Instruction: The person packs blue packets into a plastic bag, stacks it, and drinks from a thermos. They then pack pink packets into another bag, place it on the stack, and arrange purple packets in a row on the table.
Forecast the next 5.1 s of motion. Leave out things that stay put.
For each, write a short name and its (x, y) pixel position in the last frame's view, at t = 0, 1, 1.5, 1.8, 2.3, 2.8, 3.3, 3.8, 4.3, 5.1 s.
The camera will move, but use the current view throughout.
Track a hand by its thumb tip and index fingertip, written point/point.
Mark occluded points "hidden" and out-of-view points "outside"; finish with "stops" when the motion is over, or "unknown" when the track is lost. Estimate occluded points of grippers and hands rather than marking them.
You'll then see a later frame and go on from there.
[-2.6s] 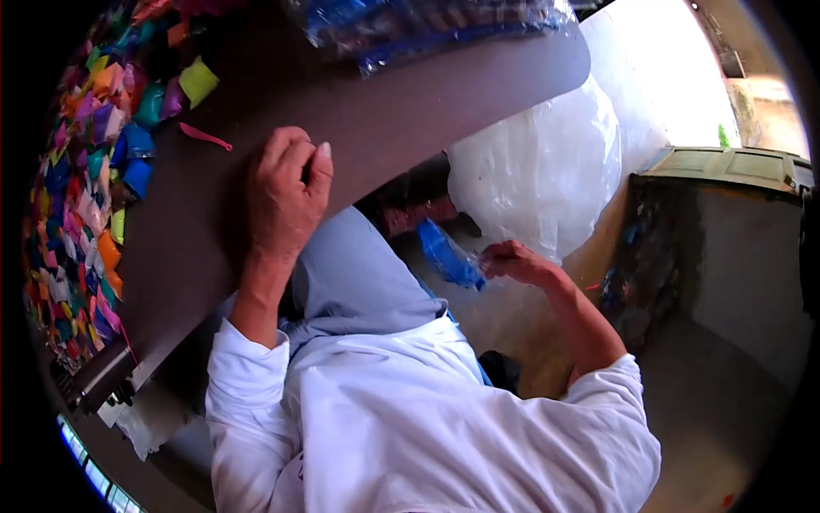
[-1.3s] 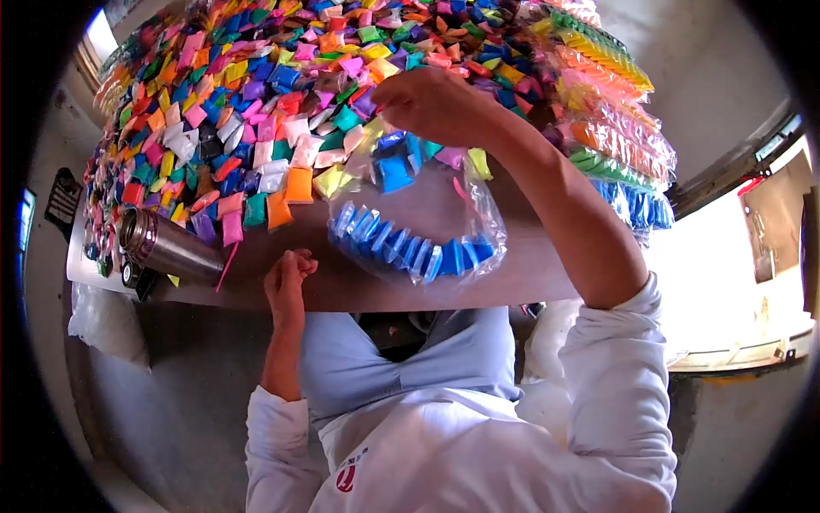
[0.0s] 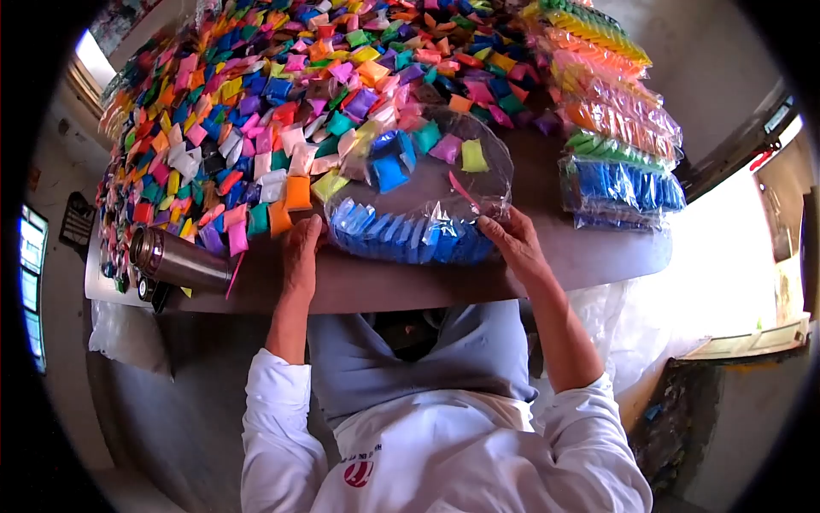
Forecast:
clear plastic bag of blue packets: (410, 237) (408, 239) (408, 235) (414, 237) (420, 239) (422, 248) (421, 249) (423, 253) (424, 253) (429, 259)
left hand: (312, 216)/(321, 223) (299, 238)/(310, 243) (367, 213)/(360, 212) (364, 217)/(356, 215) (363, 213)/(357, 219) (392, 217)/(381, 228) (405, 232)/(388, 240) (394, 239)/(385, 244) (398, 244)/(386, 243) (396, 247)/(383, 251)
right hand: (483, 220)/(478, 210) (410, 253)/(417, 210) (420, 238)/(428, 210) (382, 236)/(386, 217) (382, 234)/(393, 228) (440, 212)/(448, 199) (428, 226)/(442, 228) (410, 239)/(420, 241) (412, 238)/(422, 240) (528, 222)/(528, 216)

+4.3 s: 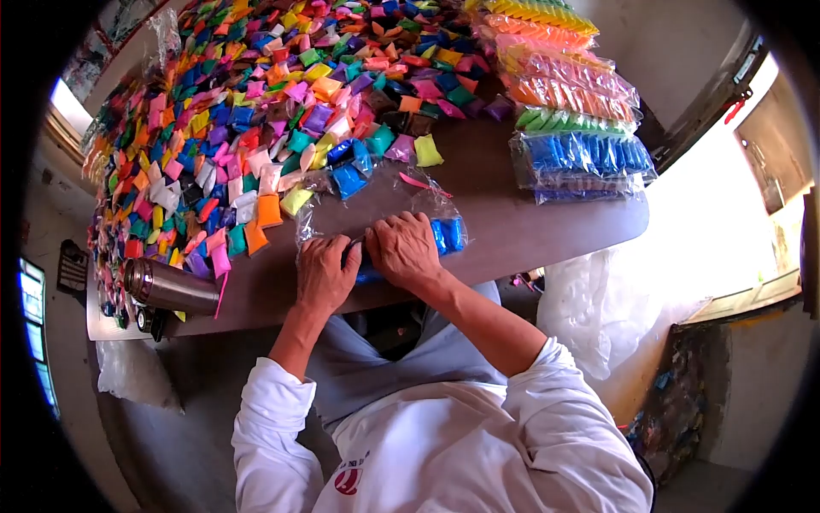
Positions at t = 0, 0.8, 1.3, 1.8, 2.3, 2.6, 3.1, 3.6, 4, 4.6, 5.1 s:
clear plastic bag of blue packets: (384, 249) (390, 254) (388, 252) (380, 257) (377, 260) (371, 260) (390, 258) (385, 256) (387, 256) (378, 256) (378, 255)
left hand: (358, 244)/(348, 245) (357, 247)/(348, 253) (357, 246)/(349, 253) (355, 246)/(347, 253) (361, 252)/(351, 261) (362, 253)/(351, 259) (364, 253)/(358, 247) (361, 254)/(353, 261) (361, 260)/(353, 257) (268, 245)/(300, 251) (264, 264)/(287, 284)
right hand: (370, 236)/(382, 237) (482, 205)/(481, 199) (457, 216)/(455, 211) (387, 239)/(394, 217) (392, 232)/(409, 218) (378, 180)/(371, 149) (367, 174)/(364, 166) (370, 196)/(372, 197) (399, 276)/(395, 274) (398, 276)/(388, 271) (395, 275)/(387, 272)

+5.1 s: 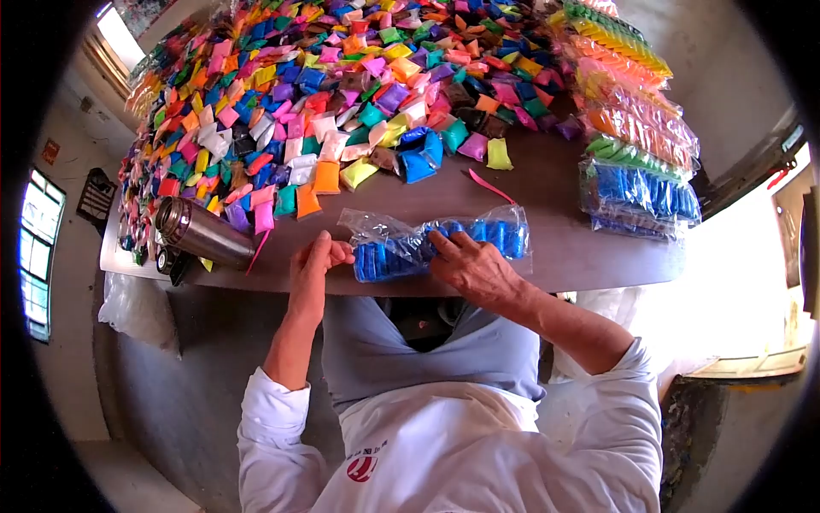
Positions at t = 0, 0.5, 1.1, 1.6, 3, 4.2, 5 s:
clear plastic bag of blue packets: (439, 246) (440, 246) (438, 248) (429, 239) (466, 252) (472, 241) (503, 269)
left hand: (321, 230)/(339, 256) (361, 205)/(365, 232) (353, 287)/(365, 307) (344, 309)/(353, 325) (382, 266)/(390, 285) (347, 240)/(359, 261) (371, 247)/(374, 266)
right hand: (452, 269)/(445, 265) (452, 272)/(439, 261) (453, 272)/(436, 248) (442, 256)/(432, 242) (474, 215)/(469, 213) (543, 240)/(555, 245) (576, 278)/(583, 275)

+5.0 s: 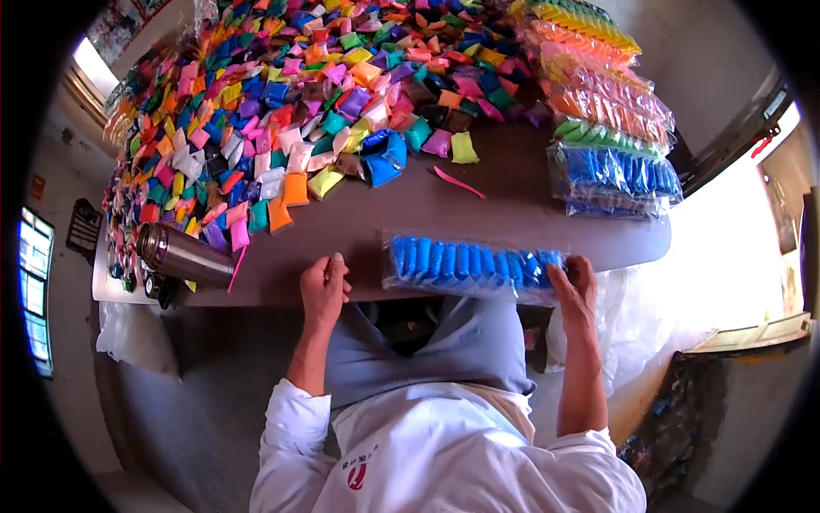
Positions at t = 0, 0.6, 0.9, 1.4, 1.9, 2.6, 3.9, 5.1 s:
clear plastic bag of blue packets: (475, 264) (521, 278) (528, 282) (528, 286) (524, 288) (524, 291) (638, 155) (622, 151)
left hand: (339, 254)/(345, 273) (407, 263)/(397, 276) (453, 235)/(441, 237) (457, 246)/(454, 246) (464, 239)/(456, 241) (464, 252)/(453, 255) (480, 167)/(482, 183) (502, 223)/(492, 223)
right hand: (551, 267)/(560, 263) (593, 290)/(596, 287) (598, 297)/(602, 291) (600, 299)/(603, 293) (593, 297)/(597, 293) (592, 298)/(597, 294) (680, 178)/(694, 166) (510, 350)/(507, 354)

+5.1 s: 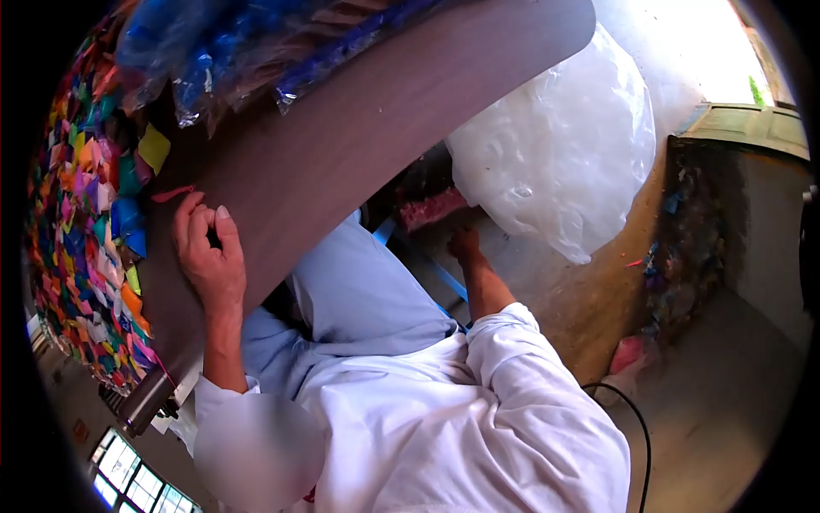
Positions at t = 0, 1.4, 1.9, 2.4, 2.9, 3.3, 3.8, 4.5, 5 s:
clear plastic bag of pink packets: (433, 209) hidden hidden (475, 240) (638, 255) hidden (141, 342) (153, 347) (152, 340)
left hand: (219, 209)/(214, 217) (214, 216)/(209, 228) (216, 213)/(210, 229) (221, 211)/(215, 228) (213, 231)/(214, 233) (197, 243)/(205, 244) (173, 360)/(183, 356) (211, 373)/(226, 374) (191, 398)/(203, 394)
right hand: (449, 224)/(450, 228) (406, 212)/(404, 212) (432, 224)/(431, 225) (492, 262)/(490, 263) (634, 277)/(631, 266) (771, 275)/(791, 195) (198, 358)/(192, 340) (192, 342)/(160, 325) (167, 310)/(138, 297)

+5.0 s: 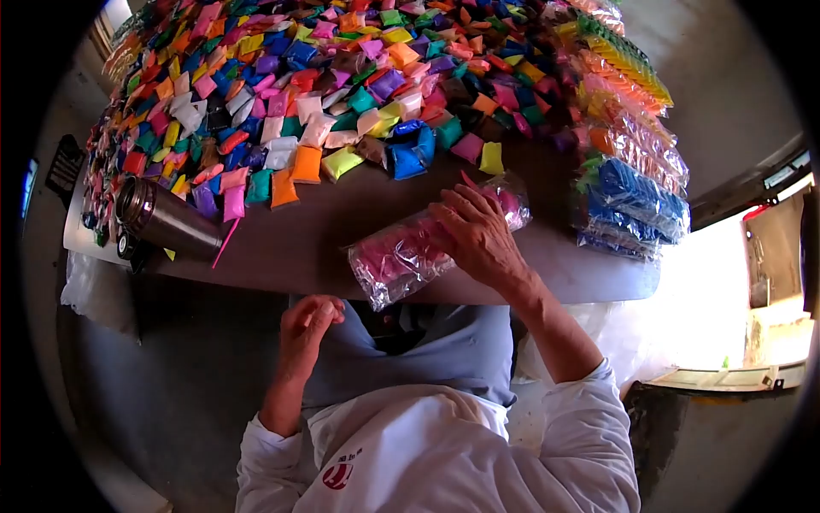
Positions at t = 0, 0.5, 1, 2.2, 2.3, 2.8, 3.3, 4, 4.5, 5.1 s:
left hand: (327, 304)/(336, 313) (350, 284)/(355, 287) (335, 267)/(344, 274) (292, 216)/(292, 223) (292, 216)/(292, 222) (295, 218)/(294, 222) (294, 218)/(293, 222) (298, 219)/(297, 224) (343, 255)/(333, 255) (364, 261)/(348, 255)
right hand: (438, 237)/(439, 203) (431, 208)/(435, 201) (419, 212)/(431, 210) (427, 265)/(414, 218) (425, 260)/(414, 216) (419, 259)/(412, 218) (420, 248)/(428, 214) (426, 276)/(427, 254) (428, 271)/(432, 261) (506, 238)/(519, 223)

